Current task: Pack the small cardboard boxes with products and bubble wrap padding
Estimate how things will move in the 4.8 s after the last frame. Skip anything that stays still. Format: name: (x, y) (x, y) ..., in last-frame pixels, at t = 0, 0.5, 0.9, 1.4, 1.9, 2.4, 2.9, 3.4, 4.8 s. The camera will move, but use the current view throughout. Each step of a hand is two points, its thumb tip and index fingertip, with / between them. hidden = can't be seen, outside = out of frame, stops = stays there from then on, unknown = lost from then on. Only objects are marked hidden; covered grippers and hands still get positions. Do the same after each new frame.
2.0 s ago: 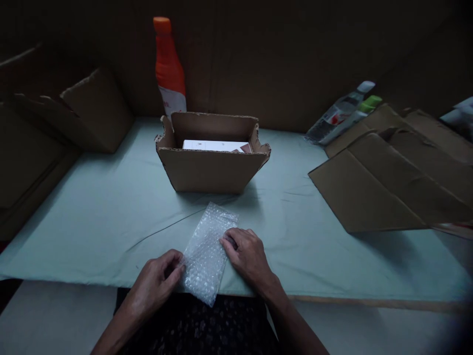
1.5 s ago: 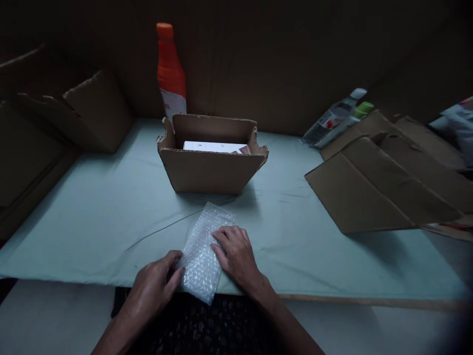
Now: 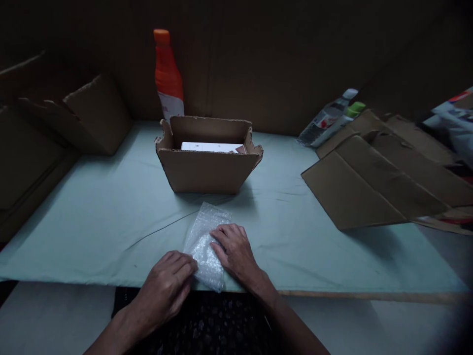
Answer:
left hand: (184, 275)/(201, 272) (192, 259)/(200, 255) (193, 259)/(200, 254) (193, 254)/(199, 250) (193, 254)/(198, 251) (194, 251)/(197, 250) (192, 253)/(196, 250) (193, 252)/(197, 250) (190, 254)/(193, 248)
right hand: (212, 242)/(209, 237) (219, 256)/(210, 254) (213, 252)/(208, 250) (213, 251)/(209, 251) (210, 251)/(209, 250) (209, 248)/(208, 248) (208, 250)/(207, 249) (210, 249)/(208, 249) (210, 257)/(207, 254)

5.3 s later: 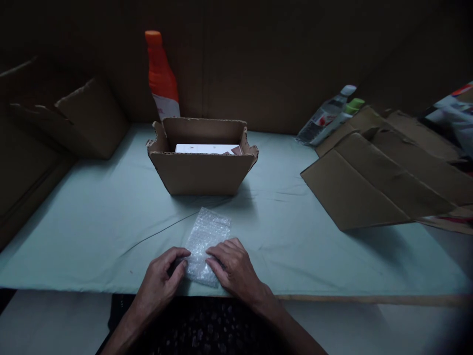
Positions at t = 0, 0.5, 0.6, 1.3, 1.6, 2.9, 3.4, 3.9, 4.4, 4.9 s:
right hand: (206, 258)/(205, 256) (210, 255)/(206, 254) (210, 254)/(206, 254) (208, 254)/(206, 253) (208, 254)/(206, 253) (207, 253)/(205, 253) (207, 253)/(205, 254) (206, 252)/(205, 254) (207, 252)/(206, 254) (208, 275)/(203, 262)

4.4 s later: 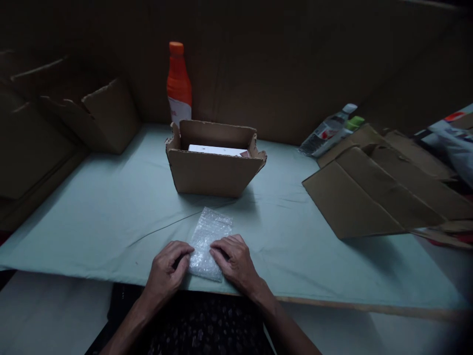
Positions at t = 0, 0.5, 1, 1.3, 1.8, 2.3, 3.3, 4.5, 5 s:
left hand: (186, 255)/(194, 253) (187, 254)/(195, 253) (190, 254)/(197, 253) (190, 254)/(200, 253) (194, 255)/(202, 254) (191, 274)/(203, 255) (185, 269)/(203, 257) (188, 267)/(199, 261) (190, 262)/(199, 254)
right hand: (212, 249)/(210, 251) (212, 270)/(208, 257) (210, 275)/(206, 263) (210, 270)/(210, 256) (215, 264)/(209, 258) (214, 263)/(209, 260) (216, 259)/(210, 259) (214, 258)/(210, 260) (215, 273)/(211, 259)

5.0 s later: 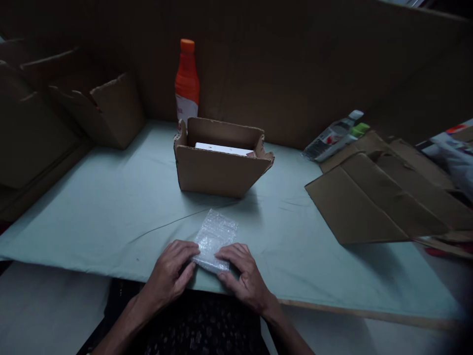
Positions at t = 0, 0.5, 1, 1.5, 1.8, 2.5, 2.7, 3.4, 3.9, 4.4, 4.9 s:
right hand: (218, 272)/(214, 259) (217, 268)/(214, 262) (216, 267)/(214, 263) (216, 264)/(216, 262) (216, 265)/(214, 262) (216, 265)/(215, 263) (216, 264)/(215, 262) (216, 265)/(216, 262) (218, 260)/(216, 256) stops

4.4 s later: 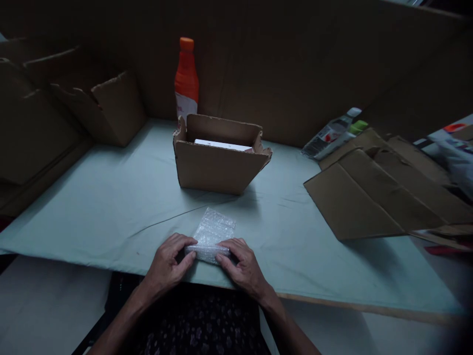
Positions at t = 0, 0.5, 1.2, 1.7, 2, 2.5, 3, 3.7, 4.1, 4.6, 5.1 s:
right hand: (218, 254)/(215, 249) (217, 253)/(215, 249) (218, 253)/(215, 248) (219, 253)/(215, 239) (219, 252)/(216, 240) (219, 254)/(214, 245) stops

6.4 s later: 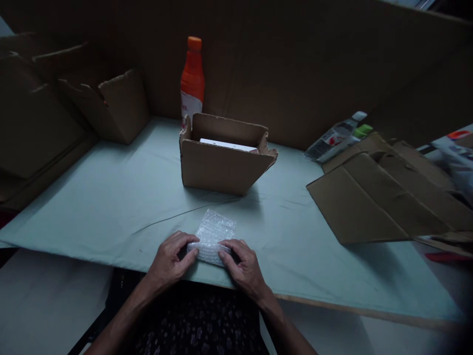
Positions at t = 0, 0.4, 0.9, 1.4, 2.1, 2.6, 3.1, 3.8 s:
left hand: (195, 248)/(199, 243) (196, 248)/(199, 243) (195, 248)/(199, 243) (195, 249)/(199, 243) (195, 249)/(199, 243) (195, 248)/(200, 242) (195, 249)/(199, 243) (202, 254)/(205, 236)

